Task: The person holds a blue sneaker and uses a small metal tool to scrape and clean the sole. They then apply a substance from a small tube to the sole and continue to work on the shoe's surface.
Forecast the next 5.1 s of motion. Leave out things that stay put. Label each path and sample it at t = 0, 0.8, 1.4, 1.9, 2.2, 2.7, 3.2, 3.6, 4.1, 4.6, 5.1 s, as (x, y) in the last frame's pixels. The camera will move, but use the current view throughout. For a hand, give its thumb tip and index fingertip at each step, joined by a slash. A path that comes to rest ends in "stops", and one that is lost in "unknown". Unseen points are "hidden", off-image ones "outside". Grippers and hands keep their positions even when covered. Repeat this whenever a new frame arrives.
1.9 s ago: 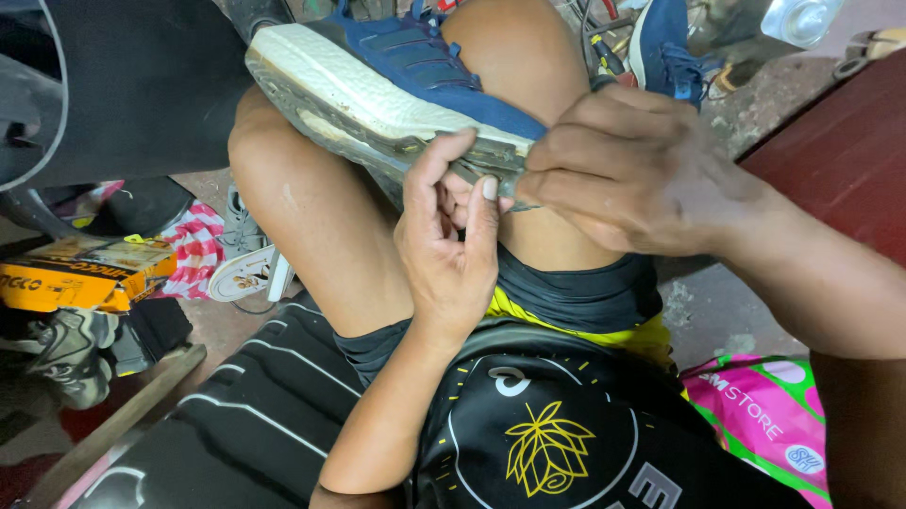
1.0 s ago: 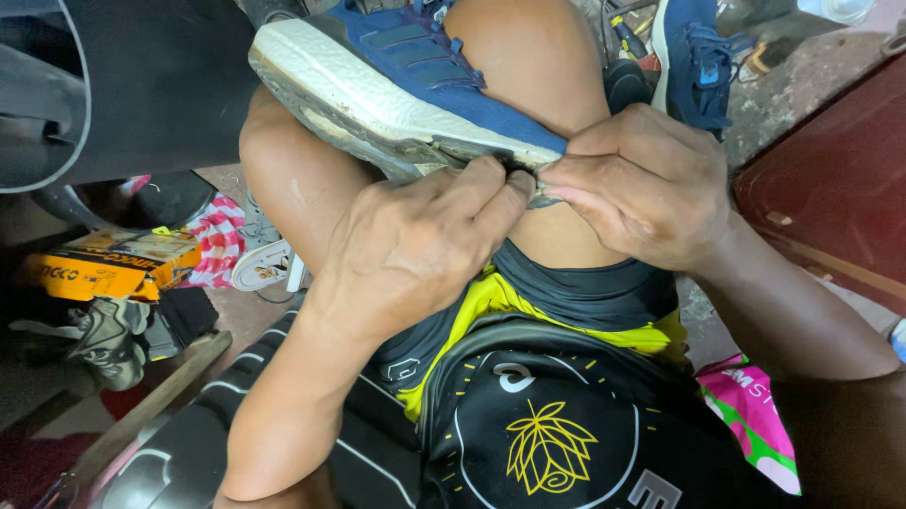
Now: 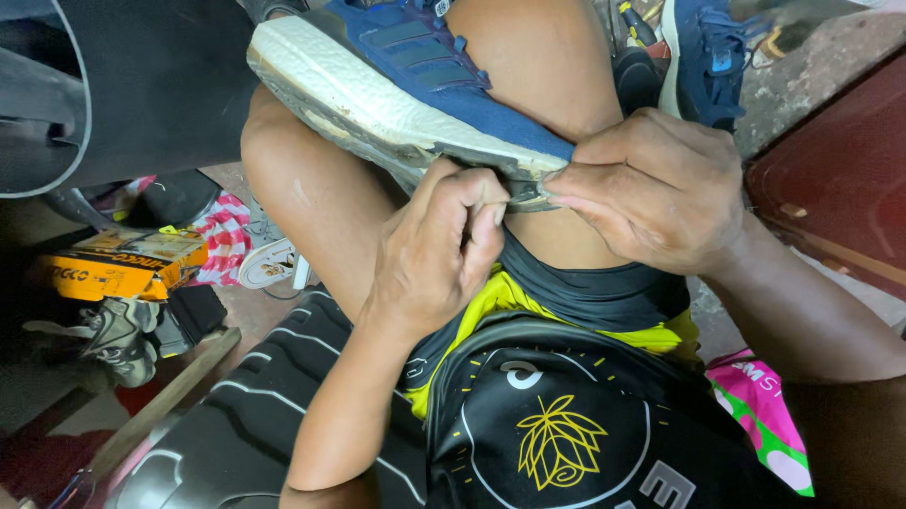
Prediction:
blue sneaker with white sole: (411, 93) (399, 98) (391, 96) (396, 96) (397, 95) (398, 93) (400, 96) (411, 86) (405, 91) (401, 93) (389, 99)
small gray scraping tool: (545, 182) (495, 195) (491, 189) (533, 186) (489, 189) (484, 188) (543, 178) (552, 168) (549, 170) (549, 170) (505, 182)
left hand: (495, 202)/(491, 191) (479, 189)/(488, 193) (473, 183)/(479, 191) (475, 186)/(481, 194) (475, 186)/(480, 188) (472, 184)/(478, 188) (484, 187)/(460, 194) (503, 208)/(509, 186) (515, 203)/(518, 165) (510, 210)/(496, 194) (498, 205)/(474, 193)
right hand: (555, 194)/(563, 176) (535, 219)/(511, 196) (537, 208)/(510, 194) (563, 200)/(552, 191) (535, 222)/(517, 205) (532, 226)/(510, 207) (562, 179)/(557, 167) (564, 173)/(563, 160) (559, 173)/(567, 159) (561, 174)/(565, 160) (565, 180)/(518, 173)

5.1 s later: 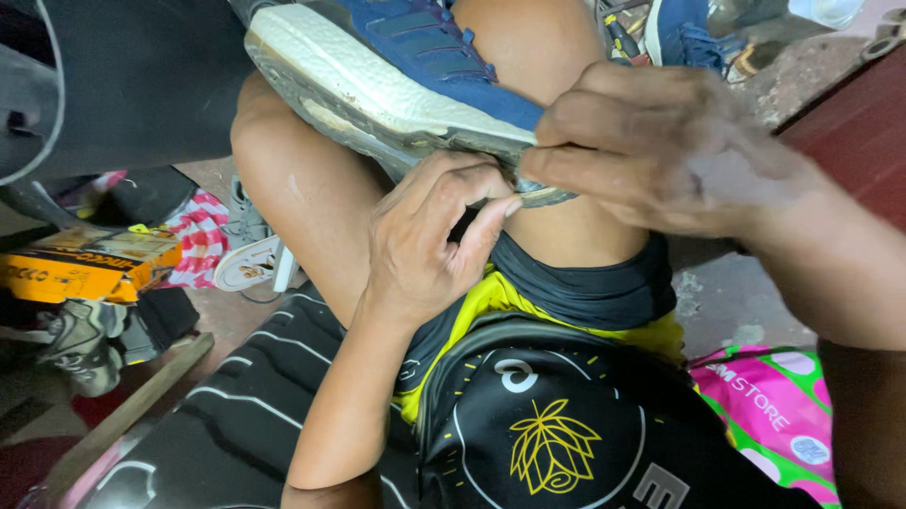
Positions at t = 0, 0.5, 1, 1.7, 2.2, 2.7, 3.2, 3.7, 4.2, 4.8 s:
blue sneaker with white sole: (409, 88) (402, 83) (393, 89) (391, 98) (402, 99) (404, 100) (392, 100) (372, 97) (412, 90) (427, 83)
small gray scraping tool: (522, 175) (553, 174) hidden hidden hidden hidden hidden hidden (519, 132) (515, 128)
left hand: (516, 197)/(495, 184) (513, 188)/(481, 177) (494, 168)/(452, 157) (482, 153)/(467, 153) (478, 159)/(467, 162) (468, 156)/(461, 180) (456, 162)/(455, 182) (445, 174)/(402, 157) (453, 159)/(435, 157) (449, 169)/(448, 145)
right hand: (582, 174)/(538, 166) (587, 180)/(572, 161) (541, 163)/(507, 152) (531, 141)/(531, 123) (523, 147)/(499, 138) (532, 173)/(506, 162) (508, 173)/(494, 154) (485, 158)/(470, 145) (536, 126)/(536, 119) (528, 123)/(533, 115)

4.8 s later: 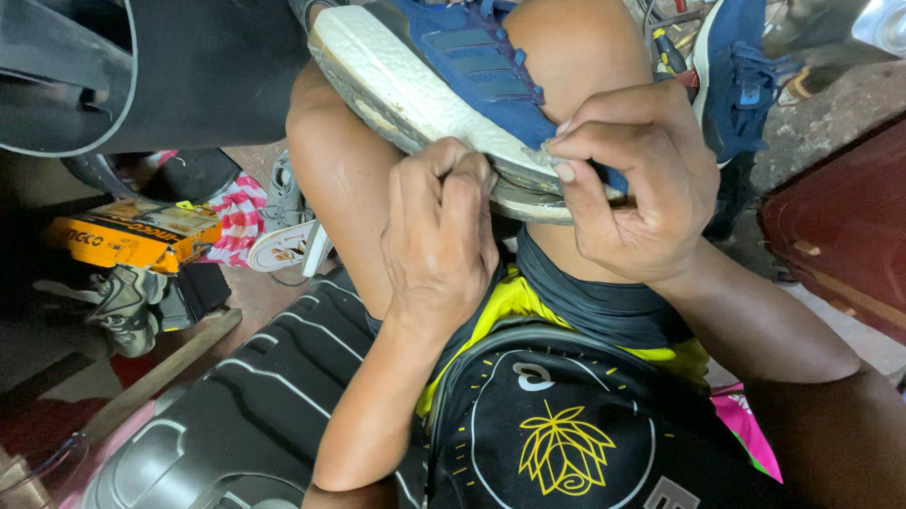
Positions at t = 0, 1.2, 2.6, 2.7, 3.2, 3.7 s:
left hand: (478, 182)/(479, 160) (479, 178)/(462, 184) (495, 185)/(491, 177) (492, 187)/(485, 185) (526, 198)/(486, 172) (503, 189)/(493, 183)

